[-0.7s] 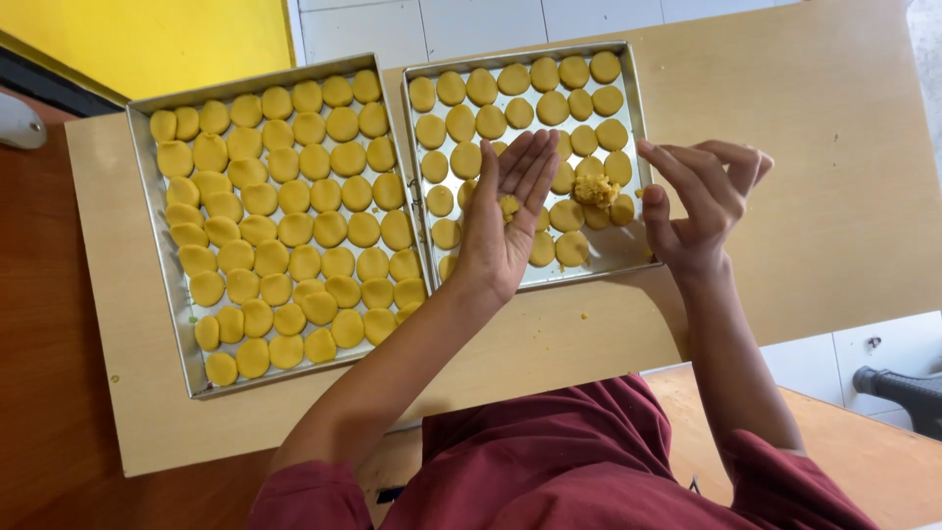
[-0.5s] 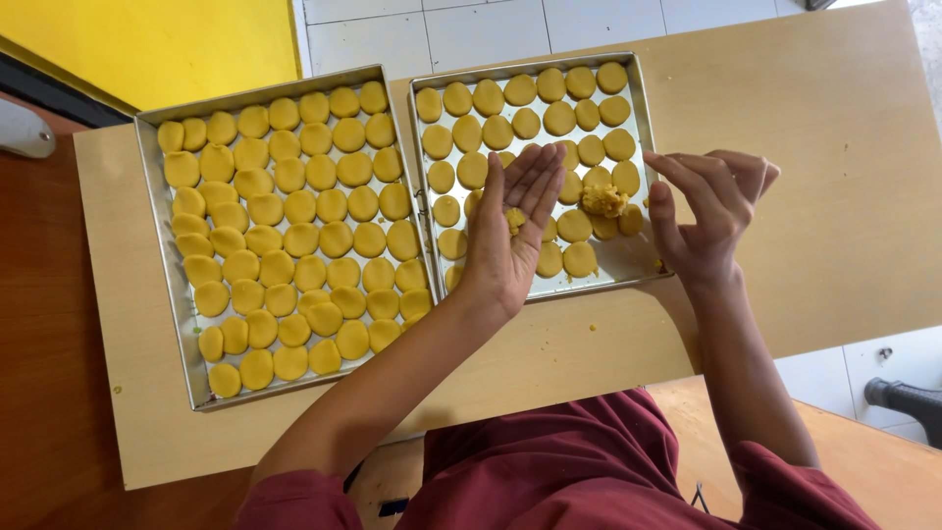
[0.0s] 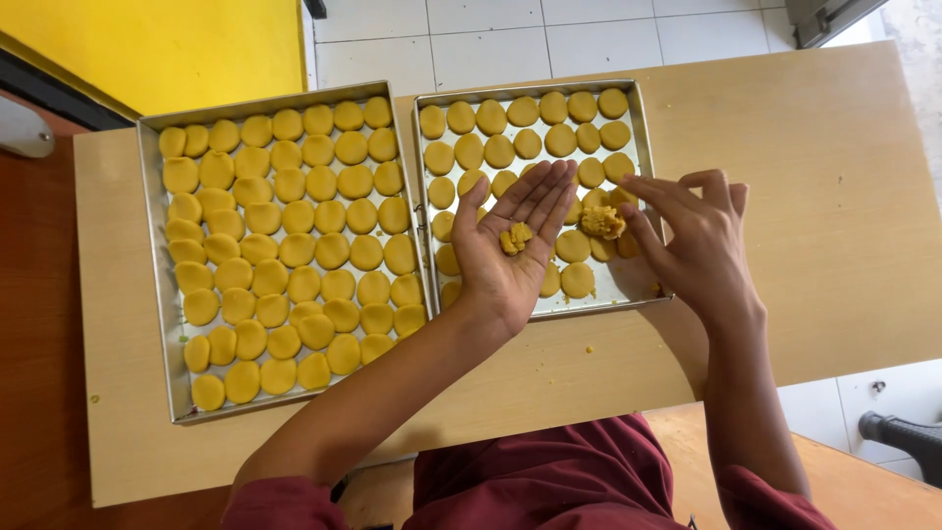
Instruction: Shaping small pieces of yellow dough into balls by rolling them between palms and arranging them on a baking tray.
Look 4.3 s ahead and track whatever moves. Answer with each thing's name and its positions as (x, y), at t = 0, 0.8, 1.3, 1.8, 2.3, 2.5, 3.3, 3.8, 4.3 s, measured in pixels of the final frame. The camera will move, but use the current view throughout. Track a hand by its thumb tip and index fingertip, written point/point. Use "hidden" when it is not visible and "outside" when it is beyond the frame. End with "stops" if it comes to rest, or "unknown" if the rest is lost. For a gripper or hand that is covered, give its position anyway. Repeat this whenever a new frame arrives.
small piece of yellow dough: (515, 238) (510, 235) (512, 236) (516, 241) (509, 253) (511, 252) (513, 249) (514, 248) (523, 261)
left hand: (480, 173)/(540, 165) (479, 178)/(539, 169) (482, 180)/(538, 171) (480, 184)/(544, 171) (488, 191)/(552, 179) (498, 189)/(559, 175) (512, 179)/(565, 165) (482, 180)/(556, 163) (485, 182)/(558, 165)
right hand: (621, 212)/(626, 186) (611, 229)/(601, 220) (612, 223)/(600, 217) (574, 222)/(569, 215) (519, 277)/(518, 257) (517, 270)/(517, 255) (522, 258)/(511, 248) (522, 255)/(518, 234) (528, 266)/(525, 247)

